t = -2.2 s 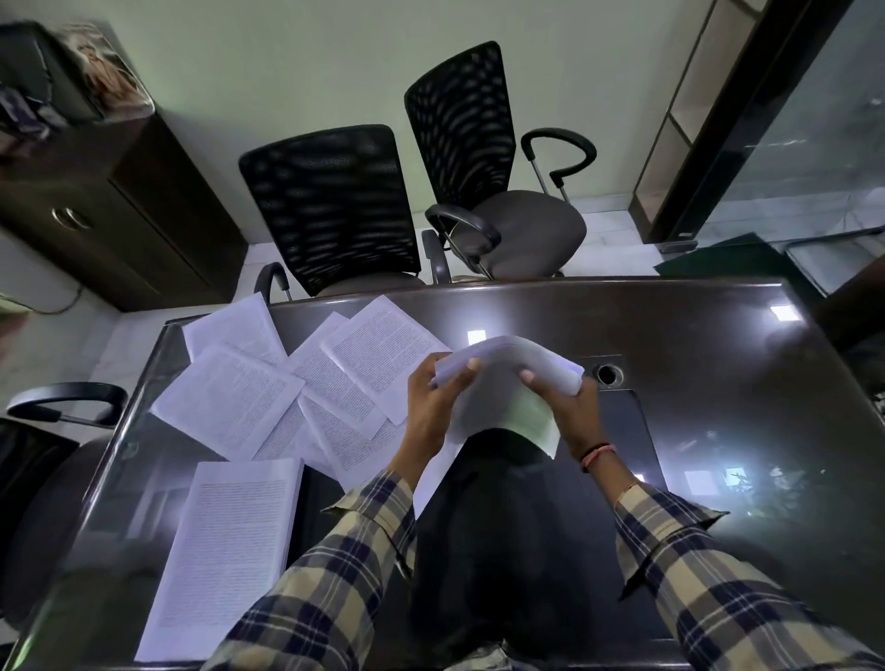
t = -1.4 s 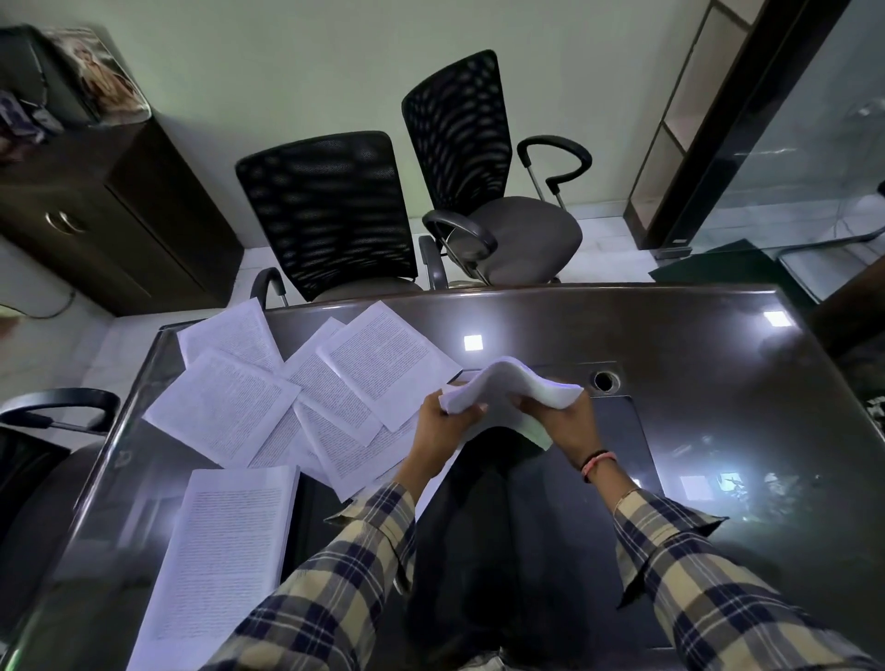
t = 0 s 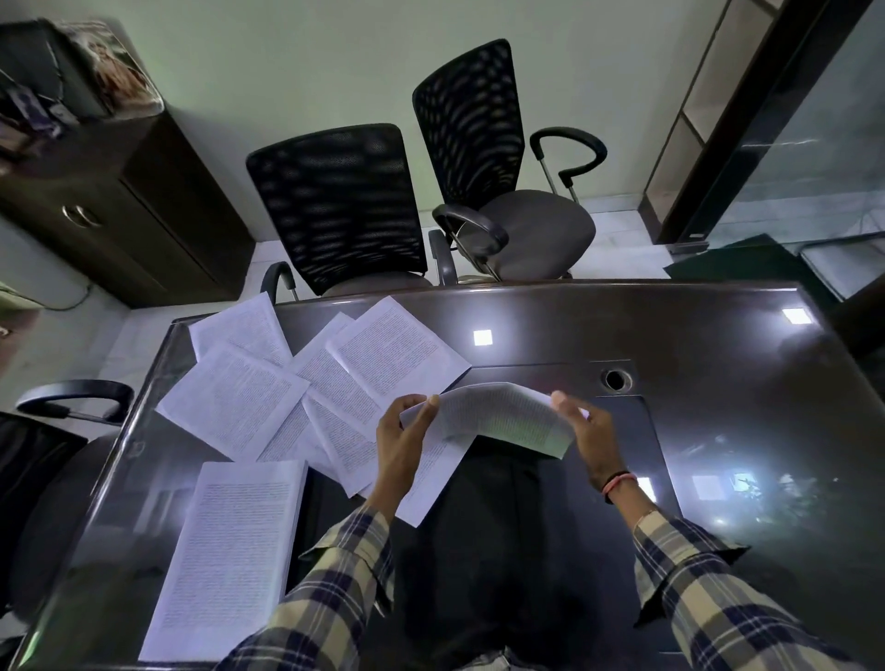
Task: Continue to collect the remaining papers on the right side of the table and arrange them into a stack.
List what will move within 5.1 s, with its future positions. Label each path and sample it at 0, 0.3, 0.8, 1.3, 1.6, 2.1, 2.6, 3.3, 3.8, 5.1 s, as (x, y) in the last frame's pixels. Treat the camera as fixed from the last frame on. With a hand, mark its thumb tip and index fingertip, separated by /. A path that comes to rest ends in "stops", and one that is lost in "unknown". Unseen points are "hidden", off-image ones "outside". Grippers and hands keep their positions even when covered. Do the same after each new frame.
bundle of printed papers: (501, 415) (502, 414) (490, 405) (417, 413) (409, 396) (412, 352) (388, 364) (411, 420) (431, 453) (433, 369)
loose printed sheet: (329, 367) (329, 367) (329, 367) (329, 367) (329, 367) (329, 367) (329, 367) (351, 382) (365, 404) hidden
loose printed sheet: (431, 477) (431, 477) (431, 477) (431, 477) (431, 477) (431, 477) (431, 477) (431, 477) (423, 511) hidden
left hand: (433, 397)/(432, 406) (431, 387)/(428, 397) (463, 393)/(472, 394) (372, 414)/(375, 414) (344, 411)/(346, 424) (321, 411)/(307, 420) (333, 393)/(329, 402) (396, 447)/(386, 458) (380, 459)/(353, 469) (402, 373)/(393, 356)
right hand: (556, 396)/(544, 401) (565, 387)/(549, 392) (534, 400)/(535, 391) (469, 416)/(461, 413) (457, 388)/(454, 395) (457, 341)/(452, 341) (402, 366)/(434, 338) (437, 411)/(450, 395) (465, 445)/(471, 434) (464, 377)/(468, 356)

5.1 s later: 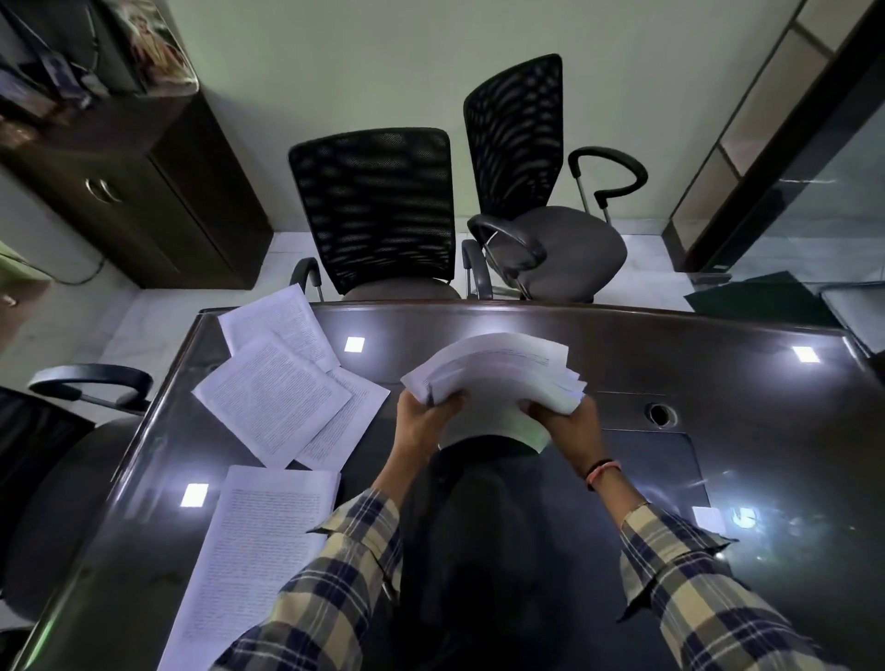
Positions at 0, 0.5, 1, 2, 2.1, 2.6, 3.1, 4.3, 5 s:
bundle of printed papers: (494, 394) (492, 396) (490, 409) (496, 406) (489, 415) (497, 426) (492, 426) (499, 437) (517, 442)
left hand: (463, 396)/(451, 376) (457, 354)/(451, 358) (440, 354)/(443, 361) (414, 414)/(411, 407) (412, 417)/(407, 410) (429, 423)/(429, 420) (424, 389)/(423, 397) (452, 451)/(453, 448) (468, 421)/(476, 418)
right hand: (525, 406)/(530, 384) (519, 382)/(521, 371) (540, 356)/(526, 364) (547, 381)/(561, 394) (545, 396)/(554, 408) (557, 446)/(556, 424) (573, 397)/(556, 400) (556, 446)/(551, 439) (564, 409)/(553, 397)

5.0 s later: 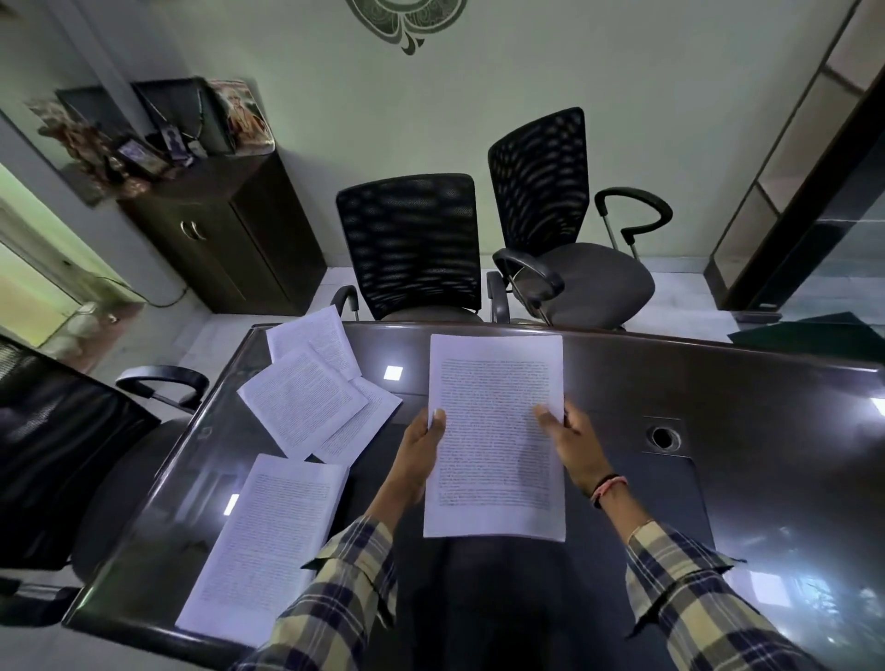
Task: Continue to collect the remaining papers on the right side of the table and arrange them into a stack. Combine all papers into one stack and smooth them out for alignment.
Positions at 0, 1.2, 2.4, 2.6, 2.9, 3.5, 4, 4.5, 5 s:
bundle of printed papers: (495, 436) (347, 396) (304, 380) (318, 362) (327, 371) (383, 416) (490, 515) (522, 505) (522, 444)
loose printed sheet: (303, 401) (303, 401) (272, 384) (295, 361) (304, 371) hidden hidden hidden hidden
loose printed sheet: (312, 336) (312, 336) (312, 336) (318, 311) (322, 316) (385, 333) (491, 387) (505, 385) hidden
loose printed sheet: (361, 423) (361, 423) (361, 423) (342, 430) (350, 437) (379, 503) (444, 584) (522, 593) (522, 593)
left hand: (450, 412)/(460, 413) (286, 409)/(289, 417) (274, 384)/(269, 389) (279, 372)/(275, 378) (289, 385)/(281, 389) (359, 422)/(345, 412) (451, 511)/(430, 487) (464, 480)/(453, 489) (463, 438)/(465, 437)
right hand: (538, 408)/(532, 399) (370, 382)/(372, 382) (321, 372)/(327, 368) (339, 355)/(345, 354) (350, 371)/(360, 362) (408, 422)/(411, 413) (518, 532)/(528, 522) (555, 519)/(560, 514) (549, 455)/(556, 451)

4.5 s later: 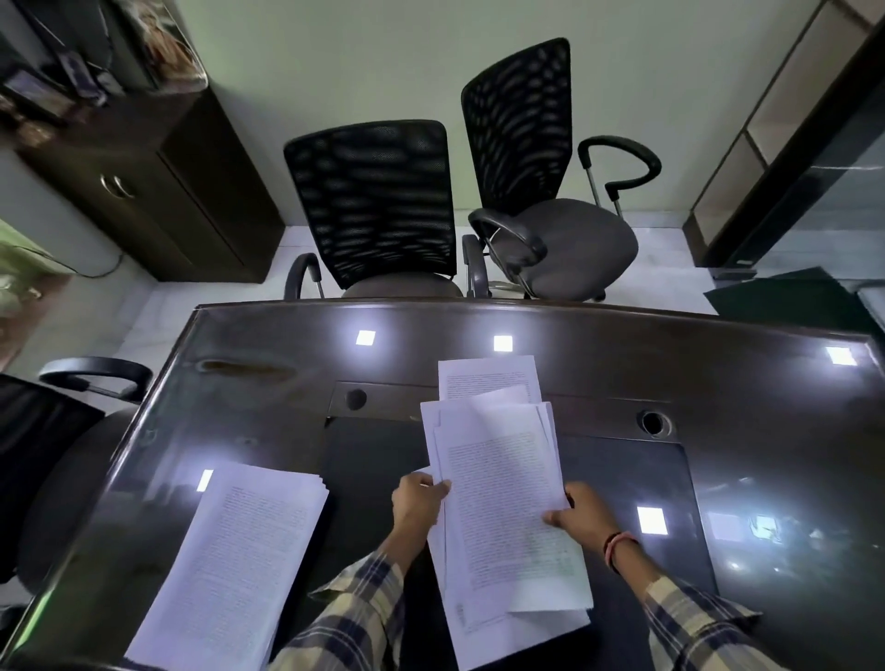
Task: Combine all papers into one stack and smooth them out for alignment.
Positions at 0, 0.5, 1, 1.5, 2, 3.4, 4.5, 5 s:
bundle of printed papers: (509, 509) (507, 439) (494, 431) (497, 551) (488, 562) (475, 454) (478, 432) (493, 457)
left hand: (445, 485)/(434, 498) (443, 436)/(444, 435) (451, 437)/(446, 451) (434, 519)/(407, 520) (456, 544)/(451, 529) (417, 404)/(414, 422) (409, 418)/(407, 409) (425, 465)/(426, 460)
right hand: (544, 521)/(549, 516) (536, 450)/(543, 445) (519, 436)/(521, 433) (523, 535)/(543, 503) (509, 562)/(515, 535) (532, 416)/(519, 420) (568, 453)/(565, 446) (553, 467)/(552, 460)

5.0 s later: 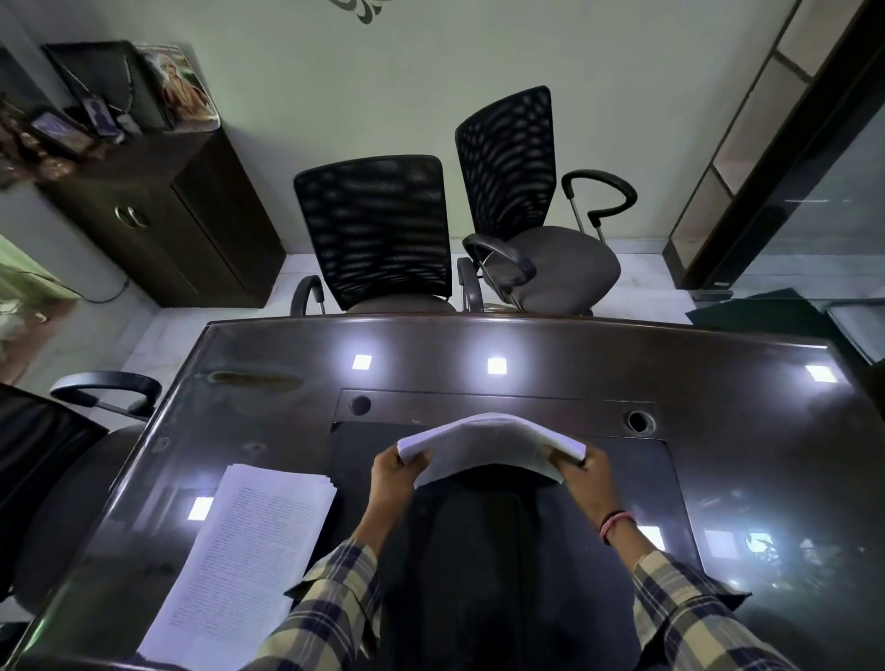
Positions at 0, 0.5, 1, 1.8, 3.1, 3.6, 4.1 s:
bundle of printed papers: (491, 445) (492, 443) (490, 444) (495, 445) (251, 571) (318, 520) (483, 470)
left hand: (429, 455)/(430, 450) (439, 428)/(429, 428) (443, 430)/(442, 423) (440, 440)/(433, 455) (227, 559)/(210, 549) (287, 500)/(281, 485) (434, 478)/(430, 459)
right hand: (546, 454)/(545, 446) (539, 422)/(540, 420) (502, 430)/(484, 430) (527, 443)/(536, 464) (265, 573)/(292, 568) (337, 538)/(351, 522) (508, 489)/(520, 467)

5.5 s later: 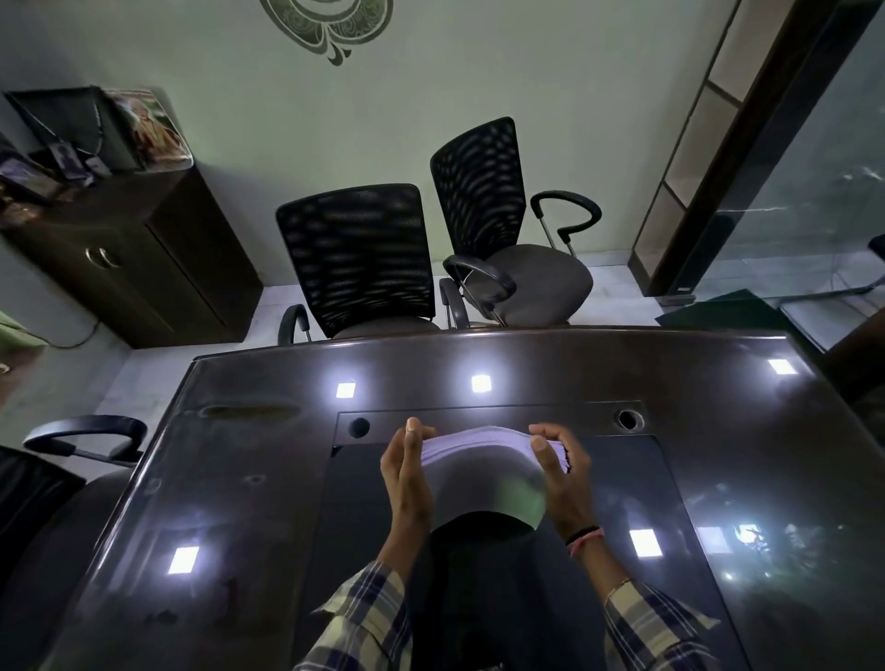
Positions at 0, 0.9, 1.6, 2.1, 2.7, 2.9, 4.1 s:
bundle of printed papers: (487, 475) (485, 473) (485, 474) (483, 469) (481, 469) (474, 468) (485, 431)
left hand: (414, 420)/(436, 441) (436, 425)/(436, 439) (428, 428)/(432, 438) (425, 420)/(430, 433) (452, 452)/(420, 426) (453, 461)/(423, 429) (429, 450)/(416, 448)
right hand: (539, 440)/(530, 435) (530, 433)/(526, 440) (528, 429)/(525, 432) (523, 425)/(522, 430) (506, 450)/(515, 430) (493, 446)/(500, 429) (529, 443)/(535, 449)

